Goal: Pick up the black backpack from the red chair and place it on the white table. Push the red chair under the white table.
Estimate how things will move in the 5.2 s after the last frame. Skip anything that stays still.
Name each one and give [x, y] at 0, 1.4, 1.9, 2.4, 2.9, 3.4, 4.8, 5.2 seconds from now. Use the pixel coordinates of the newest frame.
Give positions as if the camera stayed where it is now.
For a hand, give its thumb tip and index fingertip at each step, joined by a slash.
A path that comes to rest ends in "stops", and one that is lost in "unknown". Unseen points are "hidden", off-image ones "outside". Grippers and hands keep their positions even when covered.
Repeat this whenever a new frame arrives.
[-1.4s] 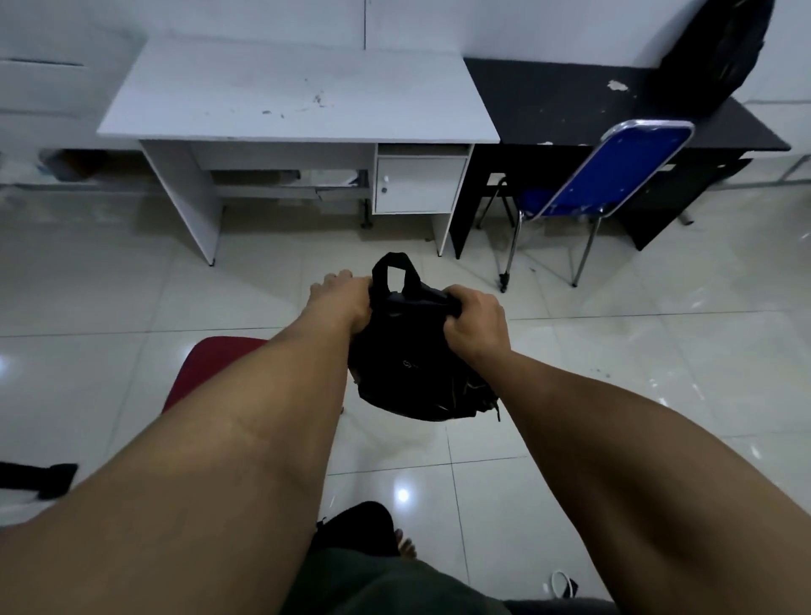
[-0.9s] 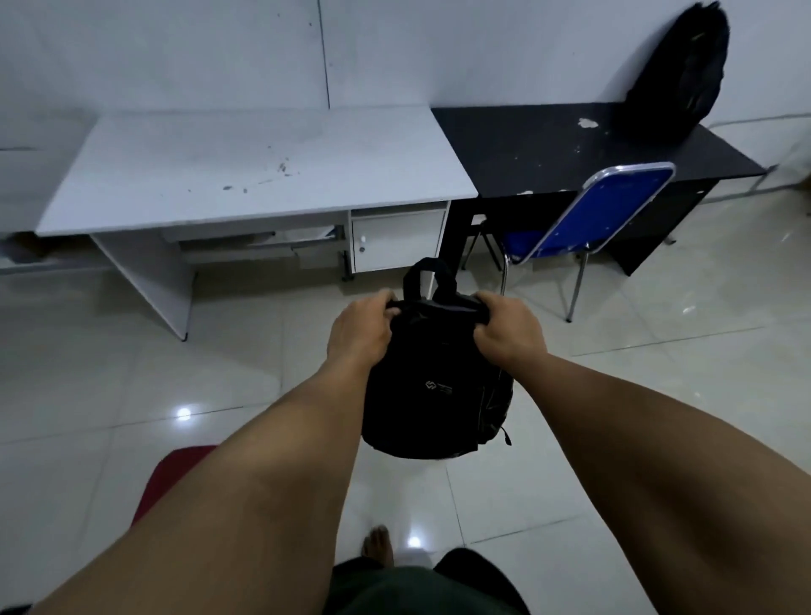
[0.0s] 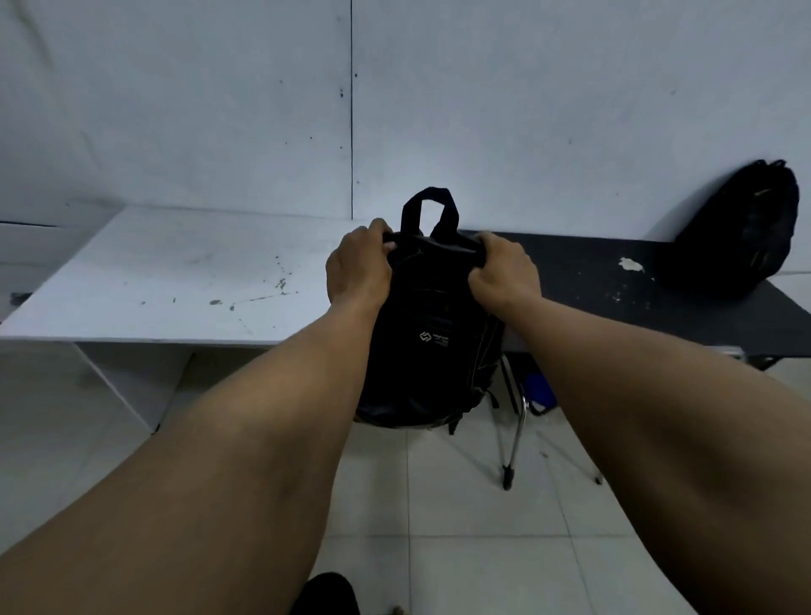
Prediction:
black backpack with white logo: [430, 332] [421, 227] [422, 221] [420, 225] [417, 216] stops
left hand: [376, 240]/[383, 235] [397, 115]/[403, 110] [396, 108]/[398, 99] [400, 110]/[394, 108] [410, 129]/[400, 119] [401, 172]/[395, 171] [323, 493]/[311, 494] [298, 600]/[285, 595]
right hand: [486, 272]/[469, 252] [455, 129]/[448, 126] [446, 123]/[442, 123] [438, 124]/[443, 116] [433, 118]/[442, 110] [415, 169]/[423, 172] [383, 493]/[392, 498] [367, 580]/[381, 586]

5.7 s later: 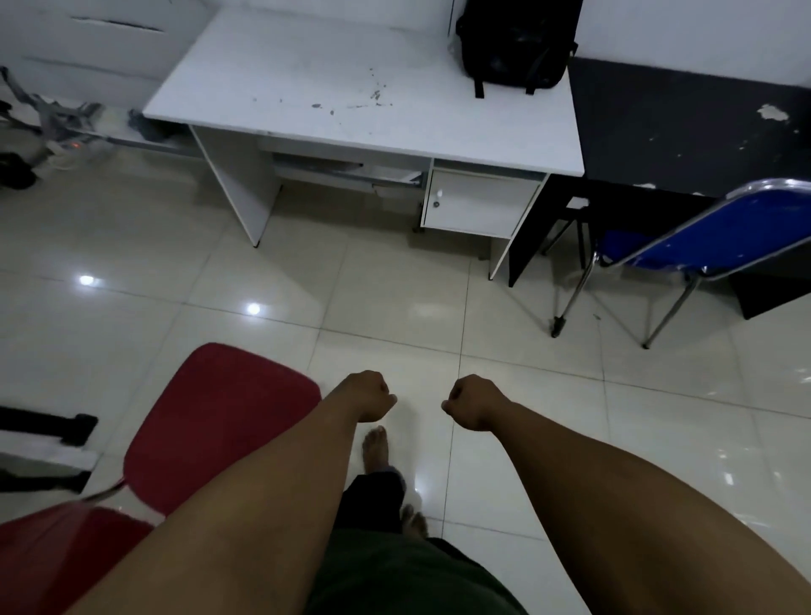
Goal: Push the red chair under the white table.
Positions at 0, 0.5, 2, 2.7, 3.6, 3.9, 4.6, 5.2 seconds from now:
red chair with metal frame: [209, 431] [209, 431] outside outside [15, 590] [40, 559] [89, 468] [125, 367]
left hand: [394, 393]/[382, 395] [306, 511]/[299, 510] outside outside outside outside [9, 552]/[64, 516] [57, 420]/[97, 404]
right hand: [445, 400]/[456, 404] [369, 530]/[385, 532] outside outside outside outside [138, 565]/[127, 535] [160, 446]/[151, 426]

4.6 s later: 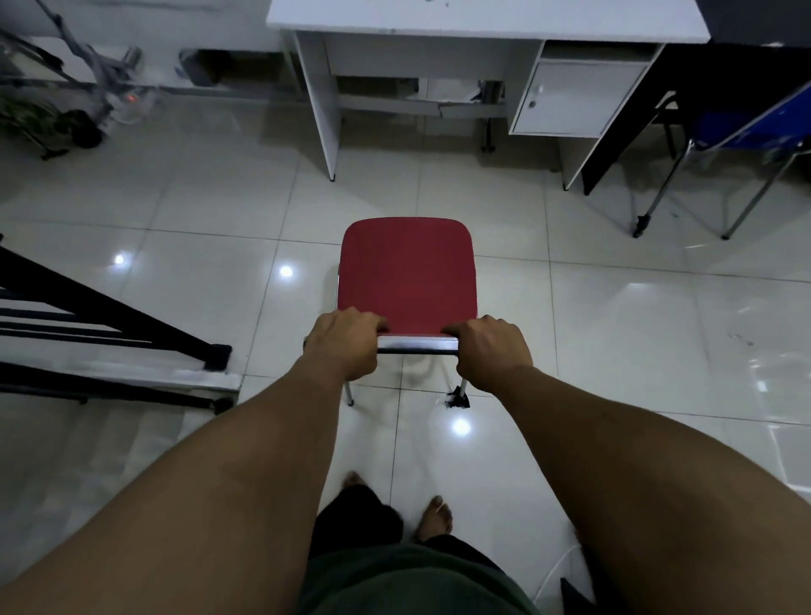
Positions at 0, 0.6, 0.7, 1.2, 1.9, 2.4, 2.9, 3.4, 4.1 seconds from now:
red chair with metal frame: [408, 287] [397, 215] [399, 203] [420, 126] [420, 55] [424, 23] [437, 2] [444, 5] [437, 12]
left hand: [365, 351]/[387, 330] [351, 263]/[372, 252] [357, 249]/[376, 240] [388, 169]/[403, 158] [399, 87]/[413, 85] [401, 45]/[412, 39] [414, 18]/[425, 14] [416, 7]/[426, 3] [407, 9]/[422, 10]
right hand: [469, 352]/[446, 337] [445, 274]/[427, 263] [447, 262]/[430, 250] [467, 173]/[449, 165] [465, 97]/[455, 90] [461, 48]/[450, 43] [474, 19]/[459, 16] [478, 7]/[459, 3] [469, 12]/[456, 12]

